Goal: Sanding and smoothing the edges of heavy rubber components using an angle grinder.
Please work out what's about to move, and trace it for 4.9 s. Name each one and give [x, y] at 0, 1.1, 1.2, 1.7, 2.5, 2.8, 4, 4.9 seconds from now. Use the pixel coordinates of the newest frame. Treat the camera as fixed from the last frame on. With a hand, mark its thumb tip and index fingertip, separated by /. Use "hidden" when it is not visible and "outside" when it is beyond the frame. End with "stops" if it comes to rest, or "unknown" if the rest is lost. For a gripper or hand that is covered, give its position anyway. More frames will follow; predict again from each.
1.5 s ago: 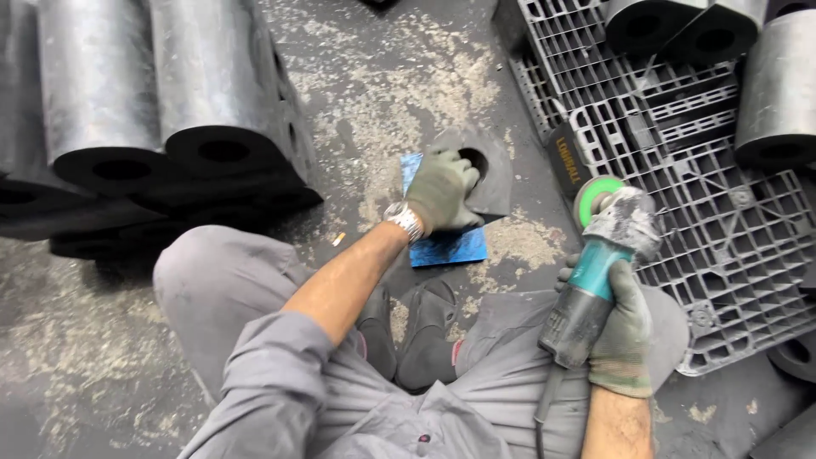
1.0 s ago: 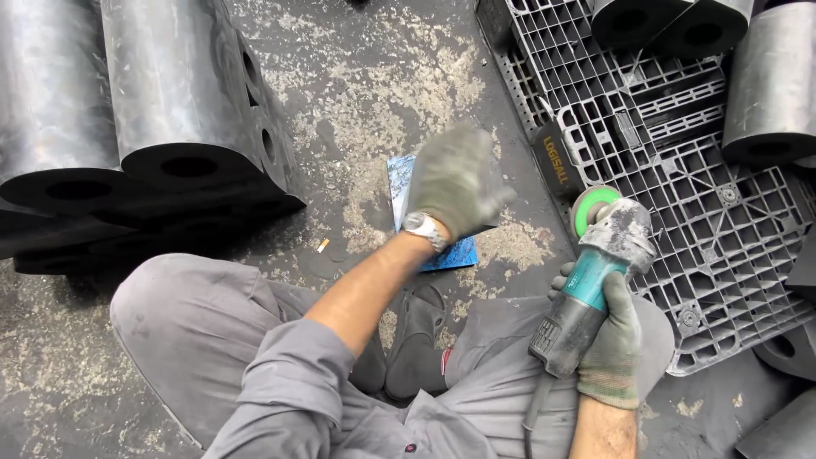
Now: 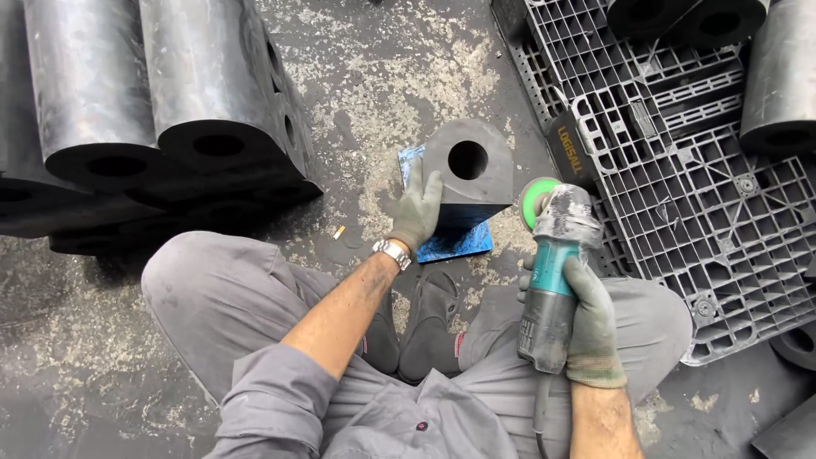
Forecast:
teal angle grinder with green disc: [555, 270] [517, 265] [517, 267] [492, 260] [483, 258] [477, 259] [469, 252] [486, 248]
D-shaped black rubber block with hole: [464, 176] [445, 173] stops
left hand: [436, 174]/[414, 156] [516, 323]/[519, 316] [516, 313]/[512, 330] [496, 304]/[505, 313] [485, 300]/[500, 306] [475, 300]/[492, 294] [458, 286]/[480, 275] [486, 291]/[497, 304]
right hand: [576, 257]/[544, 246] [528, 255]/[511, 255] [526, 259]/[510, 257] [499, 253]/[487, 256] [494, 249]/[479, 255] [484, 249]/[473, 255] [478, 240]/[465, 247] [491, 231]/[473, 239]

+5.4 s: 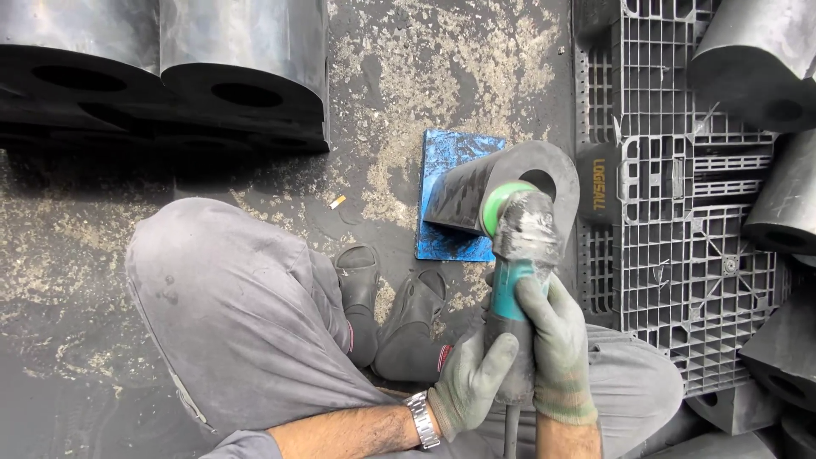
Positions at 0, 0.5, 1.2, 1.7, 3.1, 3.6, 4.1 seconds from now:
teal angle grinder with green disc: [516, 287] [524, 282] [517, 268] [559, 341] [517, 315] [511, 305] [512, 304]
left hand: [513, 338]/[520, 335] [511, 327]/[518, 330] [504, 315]/[513, 321] [563, 416]/[540, 390] [514, 356]/[526, 360] [506, 346]/[509, 356] [501, 336]/[511, 347]
right hand: [529, 279]/[507, 274] [541, 269]/[512, 268] [534, 258]/[508, 263] [585, 332]/[546, 320] [522, 307]/[507, 303] [513, 297]/[502, 289] [518, 293]/[502, 290]

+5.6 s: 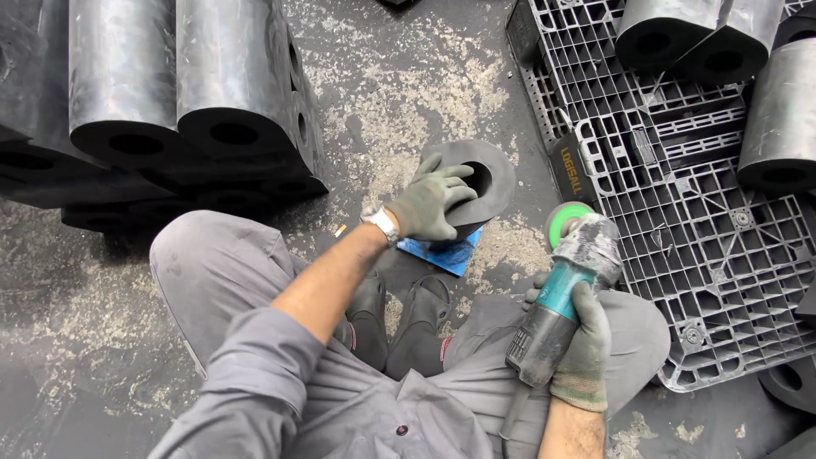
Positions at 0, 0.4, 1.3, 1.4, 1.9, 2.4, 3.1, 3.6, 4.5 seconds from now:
teal angle grinder with green disc: [564, 291] [521, 288] [501, 281] [476, 273] [474, 277] [474, 265] [502, 270] [531, 324] [476, 299]
D-shaped black rubber block with hole: [468, 187] [468, 185] [465, 190] [465, 188] [464, 187] [465, 186] [465, 189] [464, 190] [459, 203]
blue rectangular plate: [444, 235] [436, 229] [436, 229] [436, 229] [436, 229] [436, 229] [436, 229] [437, 237] [423, 222]
left hand: [452, 232]/[472, 199] [447, 189]/[461, 167] [451, 146]/[456, 139] [451, 145]/[456, 138] [452, 144]/[456, 135] [452, 145]/[458, 136] [451, 145]/[457, 136] [457, 184]/[441, 129] [476, 161]/[478, 152]
right hand: [586, 284]/[557, 270] [530, 277]/[513, 270] [506, 268]/[494, 267] [476, 264]/[469, 259] [474, 268]/[467, 265] [475, 252]/[465, 251] [512, 251]/[495, 250] [548, 309]/[526, 298] [472, 285]/[466, 289]

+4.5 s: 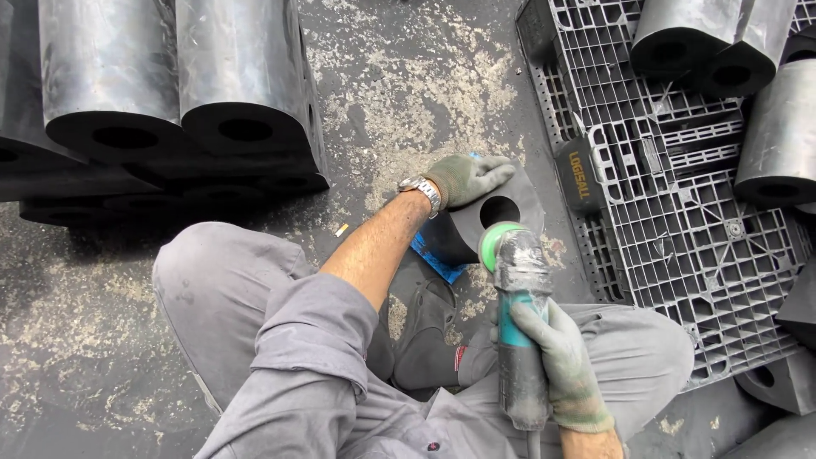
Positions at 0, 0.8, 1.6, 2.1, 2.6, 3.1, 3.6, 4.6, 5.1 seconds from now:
teal angle grinder with green disc: [520, 321] [514, 316] [560, 319] [598, 330] [563, 338] [514, 337] [511, 324] [503, 311] [497, 302]
blue rectangular plate: [451, 236] [451, 236] [451, 236] [451, 236] [448, 248] [455, 217] stops
left hand: [513, 173]/[508, 162] [507, 166]/[508, 162] [508, 163]/[509, 161] [503, 170]/[492, 171] [479, 208]/[504, 179] [488, 214]/[506, 185] [498, 212]/[503, 185] [495, 168]/[499, 170] [495, 168]/[498, 173]
right hand: [519, 308]/[506, 308] [514, 302]/[501, 296] [565, 301]/[547, 302] [604, 313]/[581, 303] [570, 326]/[550, 315] [515, 332]/[504, 324] [510, 316]/[502, 309] [498, 303]/[489, 297] [495, 292]/[487, 290]

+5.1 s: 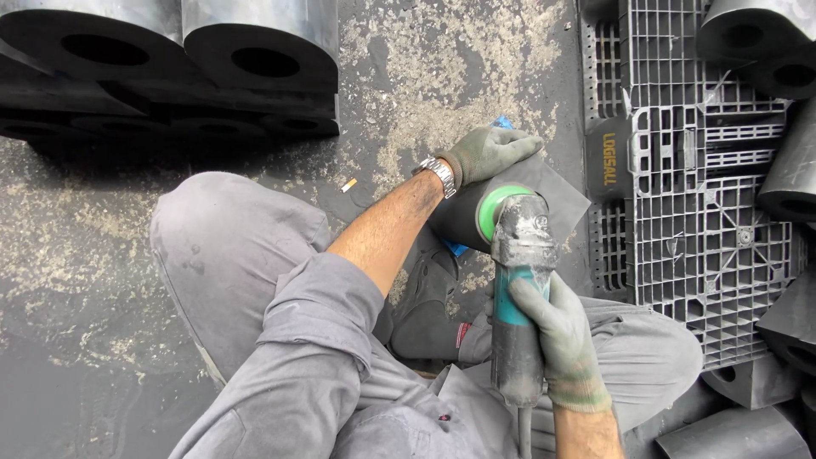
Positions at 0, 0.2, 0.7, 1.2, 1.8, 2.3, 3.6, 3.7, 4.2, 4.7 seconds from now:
teal angle grinder with green disc: [520, 293] [533, 326] [540, 333] [530, 327] [546, 334] [583, 339] [576, 321] [553, 329] [532, 322] [599, 331]
D-shaped black rubber block with hole: [513, 204] [510, 207] [513, 209] [476, 211] [471, 182] [490, 208] stops
left hand: [536, 146]/[535, 150] [534, 147]/[534, 146] [536, 149]/[536, 151] [486, 150]/[486, 154] [474, 173]/[486, 103] [493, 194]/[511, 131] [508, 164]/[518, 137] [508, 163]/[519, 136] [502, 160]/[516, 141] [503, 161]/[517, 145]
right hand: [522, 284]/[509, 278] [534, 311]/[519, 304] [551, 316]/[531, 305] [538, 317]/[521, 305] [544, 332]/[531, 301] [573, 331]/[565, 321] [558, 319]/[561, 305] [539, 329]/[545, 313] [520, 320]/[525, 297] [593, 320]/[582, 311]

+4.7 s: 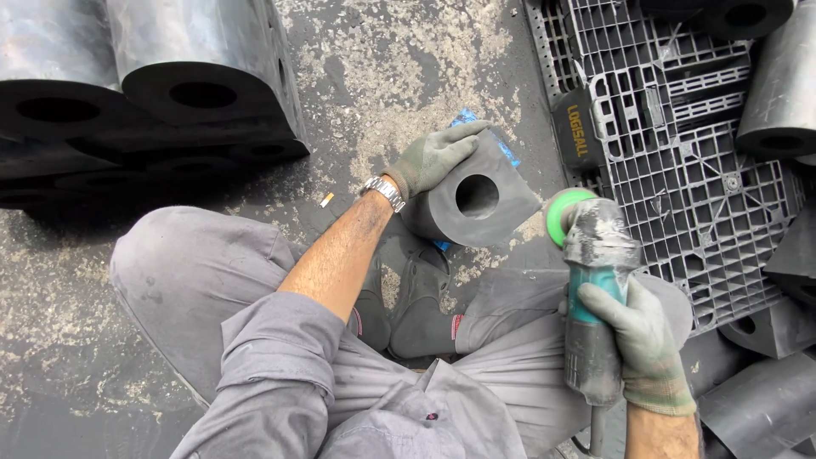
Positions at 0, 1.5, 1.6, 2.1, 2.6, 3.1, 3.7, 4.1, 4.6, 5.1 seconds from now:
teal angle grinder with green disc: [595, 293] [560, 241] [562, 247] [555, 309] [532, 247] [536, 315] [508, 278] [595, 242] [613, 264] [615, 272]
left hand: [475, 144]/[488, 127] [446, 158]/[455, 155] [446, 158]/[454, 155] [446, 158]/[452, 155] [446, 156]/[453, 153] [446, 158]/[452, 155] [446, 158]/[454, 155] [449, 152]/[454, 151] [533, 318]/[520, 295] [481, 229]/[456, 196]
right hand: [587, 284]/[578, 277] [550, 233]/[542, 232] [551, 237]/[543, 237] [544, 308]/[540, 294] [520, 242]/[516, 235] [524, 312]/[524, 296] [496, 278]/[497, 258] [590, 235]/[576, 230] [624, 262]/[597, 252] [629, 268]/[607, 252]

